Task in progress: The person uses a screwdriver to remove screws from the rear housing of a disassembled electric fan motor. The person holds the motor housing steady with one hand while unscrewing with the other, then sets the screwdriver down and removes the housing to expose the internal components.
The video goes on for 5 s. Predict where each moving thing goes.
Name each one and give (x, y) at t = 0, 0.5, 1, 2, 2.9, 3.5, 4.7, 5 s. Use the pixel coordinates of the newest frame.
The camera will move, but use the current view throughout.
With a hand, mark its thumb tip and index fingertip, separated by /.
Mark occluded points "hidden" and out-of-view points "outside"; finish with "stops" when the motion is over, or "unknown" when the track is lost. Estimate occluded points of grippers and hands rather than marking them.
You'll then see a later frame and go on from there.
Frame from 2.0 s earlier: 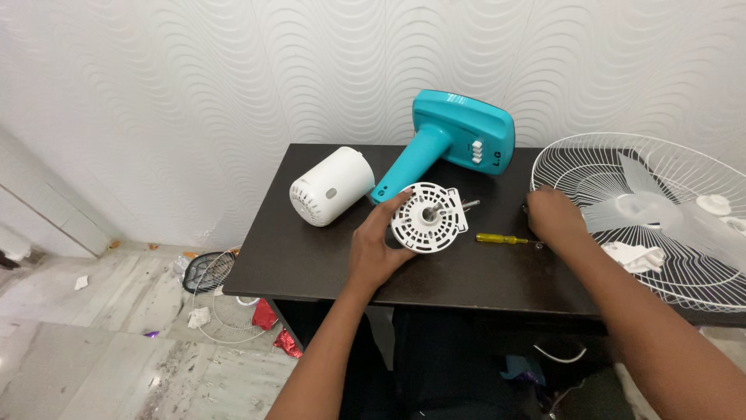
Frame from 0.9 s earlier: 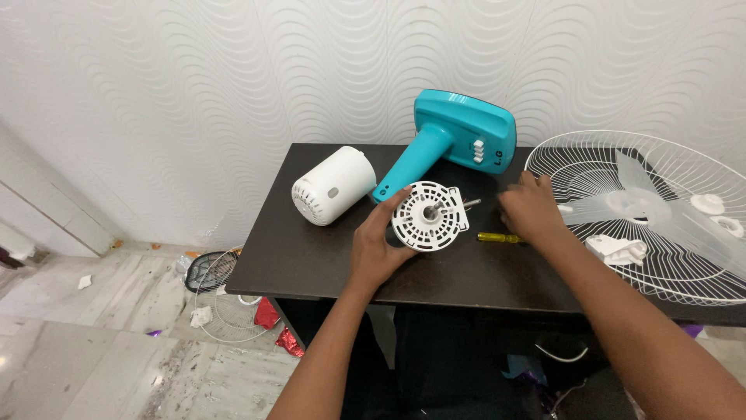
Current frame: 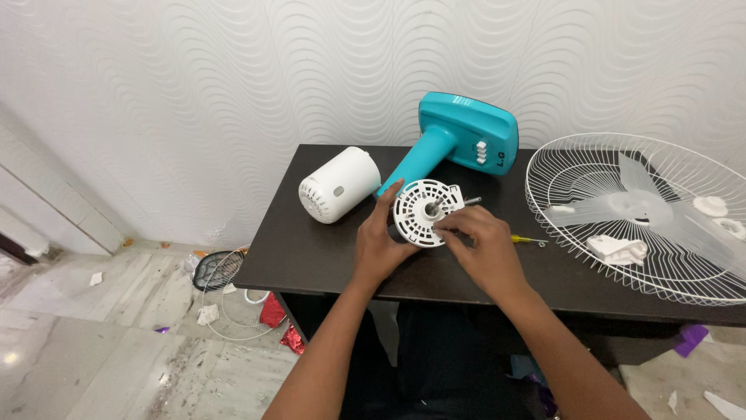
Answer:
yellow-handled screwdriver: (519, 239) (519, 239) (519, 239) (492, 239) (493, 238) (474, 241) (456, 240) (460, 235)
right hand: (440, 235)/(438, 226) (439, 233)/(435, 225) (436, 236)/(435, 227) (496, 247)/(494, 224) (496, 246)/(502, 232) (475, 247)/(480, 231) (459, 249)/(464, 237) (460, 242)/(472, 226)

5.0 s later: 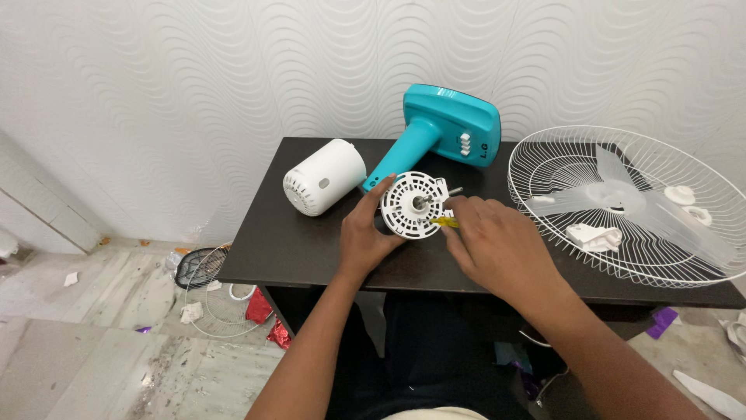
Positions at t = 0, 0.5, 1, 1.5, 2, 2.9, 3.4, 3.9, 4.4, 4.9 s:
yellow-handled screwdriver: (446, 222) (440, 221) (445, 218) (443, 221) (444, 222) (443, 221) (448, 219) (457, 215) (481, 221) (472, 219)
left hand: (418, 230)/(393, 175) (418, 232)/(394, 176) (420, 233)/(394, 179) (418, 234)/(394, 176) (421, 234)/(393, 183) (419, 234)/(393, 184) (420, 233)/(393, 192) (419, 231)/(389, 188) (420, 234)/(390, 176) (421, 234)/(398, 176)
right hand: (447, 230)/(458, 214) (444, 224)/(471, 223) (442, 227)/(467, 223) (441, 226)/(467, 223) (444, 229)/(459, 220) (443, 228)/(457, 221) (440, 225)/(469, 222) (448, 232)/(453, 217) (447, 222)/(457, 198) (444, 216)/(449, 199)

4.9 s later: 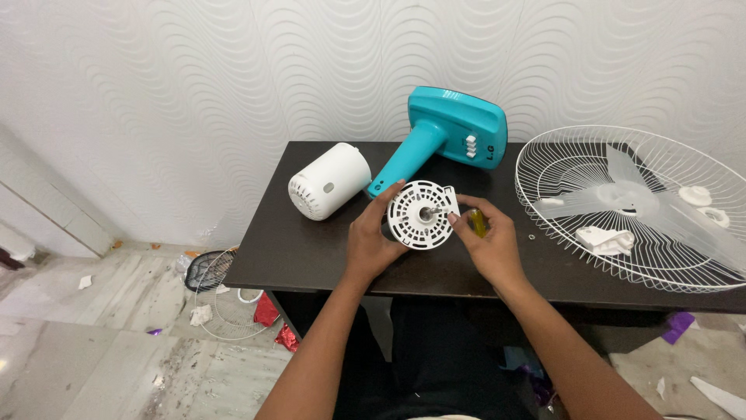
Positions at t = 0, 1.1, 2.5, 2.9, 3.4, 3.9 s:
yellow-handled screwdriver: (477, 222) (479, 219) (542, 208) (549, 203) hidden hidden
left hand: (426, 237)/(402, 179) (423, 237)/(410, 187) stops
right hand: (449, 219)/(453, 202) (452, 213)/(457, 218) (535, 221)/(544, 210) (535, 219)/(546, 193) (508, 199)/(508, 198) (507, 200)/(508, 200)

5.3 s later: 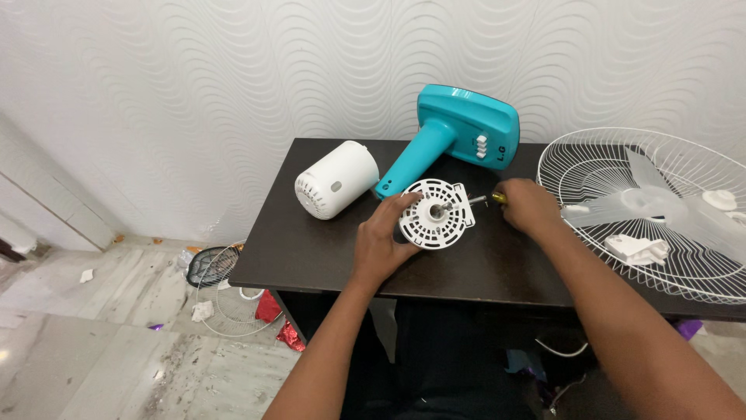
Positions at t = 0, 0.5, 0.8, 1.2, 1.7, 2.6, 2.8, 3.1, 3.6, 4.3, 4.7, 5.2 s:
yellow-handled screwdriver: (499, 198) (488, 198) (495, 199) (520, 192) (474, 215) (466, 216) (467, 212) (465, 209) (460, 203) (484, 186) (500, 195) (460, 213)
right hand: (507, 208)/(495, 195) (491, 204)/(489, 203) (485, 206)/(492, 199) (493, 196)/(494, 191) (455, 221)/(458, 210) (462, 223)/(452, 212) (462, 220)/(453, 209) (455, 219)/(456, 206) (449, 217)/(458, 197) (471, 190)/(473, 184) (476, 199)/(477, 198) (452, 221)/(450, 206)

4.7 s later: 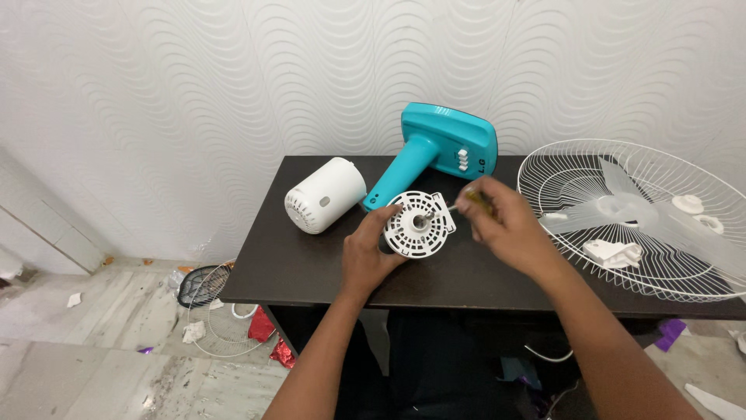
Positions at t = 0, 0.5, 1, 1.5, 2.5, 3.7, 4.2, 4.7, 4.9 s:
yellow-handled screwdriver: (478, 202) (442, 220) (442, 219) (440, 215) (467, 219) (447, 215) (455, 211) (461, 208) (443, 217)
right hand: (456, 206)/(457, 205) (434, 228)/(433, 214) (439, 227)/(437, 212) (440, 223)/(434, 209) (469, 230)/(460, 213) (447, 221)/(461, 213) (457, 217)/(460, 204) (443, 215)/(443, 205) (430, 226)/(429, 213)

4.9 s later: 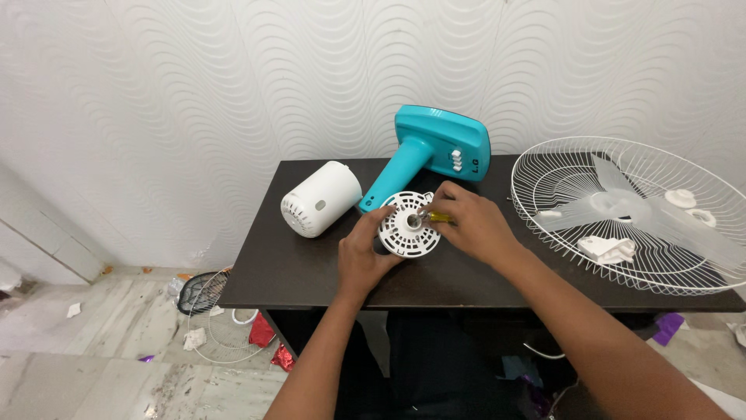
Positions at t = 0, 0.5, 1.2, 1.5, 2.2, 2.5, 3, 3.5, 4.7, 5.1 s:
yellow-handled screwdriver: (438, 217) (435, 213) (434, 213) (434, 213) (438, 211) (436, 206) (431, 208) (458, 190) (456, 211) (455, 212)
right hand: (426, 227)/(424, 213) (430, 221)/(434, 209) (428, 220)/(428, 210) (431, 218)/(429, 207) (430, 221)/(430, 210) (425, 216)/(430, 206) (429, 216)/(425, 203) (441, 193)/(439, 191) (455, 217)/(451, 209) (455, 219)/(451, 209)

